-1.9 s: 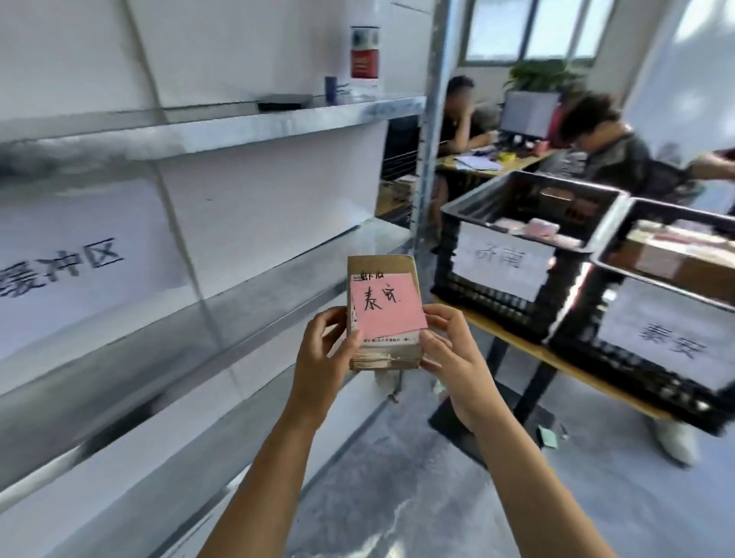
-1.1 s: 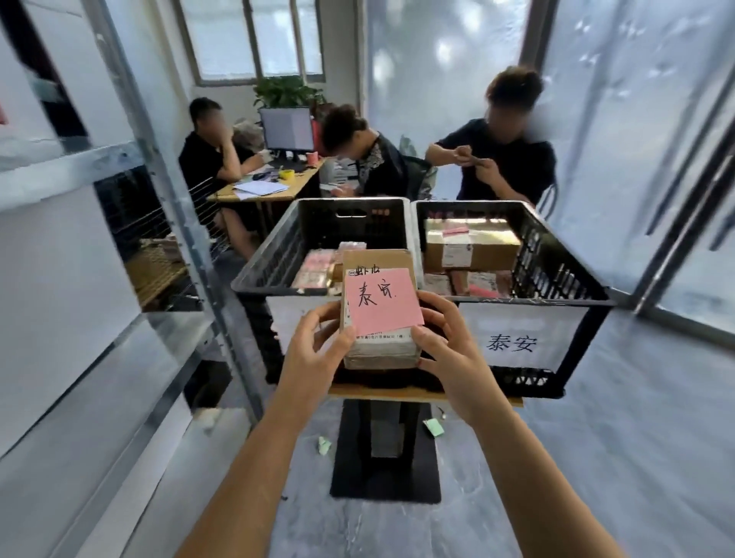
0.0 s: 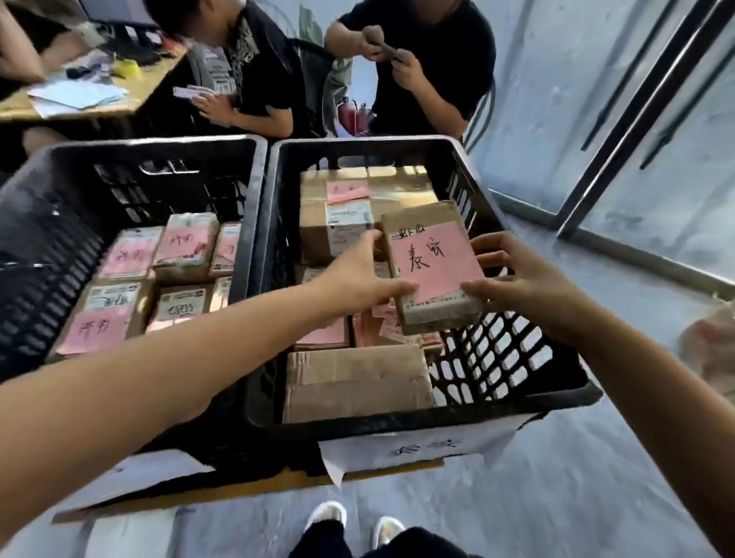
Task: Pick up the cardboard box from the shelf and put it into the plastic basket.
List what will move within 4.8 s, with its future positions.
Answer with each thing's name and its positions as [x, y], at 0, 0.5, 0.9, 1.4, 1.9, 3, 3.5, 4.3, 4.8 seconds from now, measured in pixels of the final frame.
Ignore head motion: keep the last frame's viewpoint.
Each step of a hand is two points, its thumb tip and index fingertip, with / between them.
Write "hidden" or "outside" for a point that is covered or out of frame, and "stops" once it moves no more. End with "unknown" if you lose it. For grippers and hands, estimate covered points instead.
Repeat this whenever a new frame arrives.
small cardboard box with pink 泰安 note: [433, 267] [470, 344] [468, 363] [474, 367] [466, 370] [469, 384] [469, 384] hidden hidden
left hand: [418, 284]/[390, 236] [448, 356]/[439, 294] [443, 359]/[435, 323] [455, 357]/[438, 328] [451, 344]/[450, 317] [408, 322]/[393, 301] [289, 270]/[263, 243] unknown
right hand: [458, 286]/[463, 251] [485, 375]/[490, 284] [481, 393]/[475, 303] [472, 380]/[471, 317] [463, 355]/[468, 315] [423, 337]/[423, 298] [325, 296]/[328, 236] unknown

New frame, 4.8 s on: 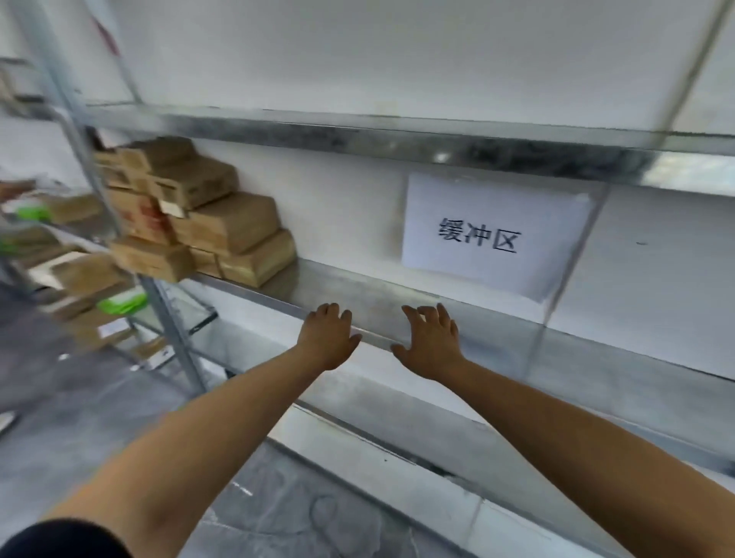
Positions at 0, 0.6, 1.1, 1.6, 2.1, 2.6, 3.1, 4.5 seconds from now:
cardboard box with blue 泰安 note: [233, 222] [233, 222] [233, 222] [234, 213] [240, 222] [248, 217] [277, 219] outside
left hand: [360, 331]/[345, 313] [257, 271]/[240, 265] [215, 206]/[211, 208] [226, 210]/[216, 213] [236, 211]/[220, 209] [242, 211]/[228, 198] [255, 194]/[265, 206] outside
right hand: [391, 340]/[405, 300] [284, 269]/[290, 241] [229, 217]/[240, 205] [227, 213]/[239, 214] [237, 209]/[259, 215] [246, 214]/[271, 209] [301, 210]/[303, 223] outside

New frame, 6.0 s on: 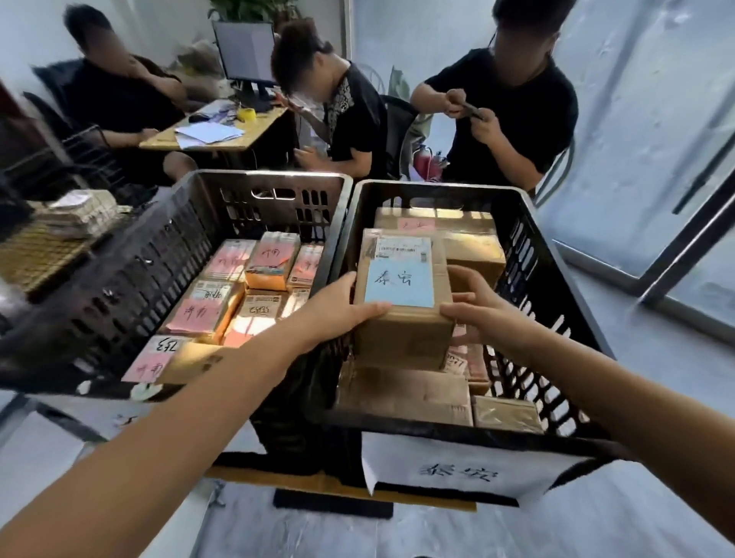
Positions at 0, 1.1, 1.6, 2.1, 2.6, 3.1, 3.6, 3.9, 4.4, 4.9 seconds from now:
cardboard box with blue 泰安 note: [403, 299] [388, 304] stops
left hand: [392, 298]/[374, 266] [392, 325]/[378, 294] [333, 298]/[319, 273] outside unknown
right hand: [437, 308]/[439, 268] [400, 333]/[421, 283] [340, 298]/[344, 242] outside unknown

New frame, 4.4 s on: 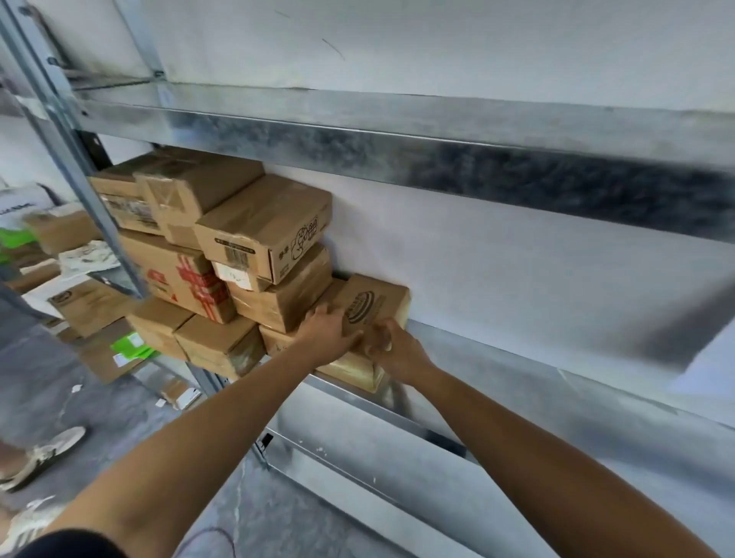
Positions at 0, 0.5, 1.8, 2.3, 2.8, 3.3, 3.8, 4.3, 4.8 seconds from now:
cardboard box with blue 济南 note: [365, 328] [382, 331] outside hidden hidden hidden hidden hidden hidden
left hand: [362, 330]/[341, 309] [382, 340]/[349, 292] outside unknown
right hand: [366, 346]/[374, 326] [386, 351]/[428, 312] unknown

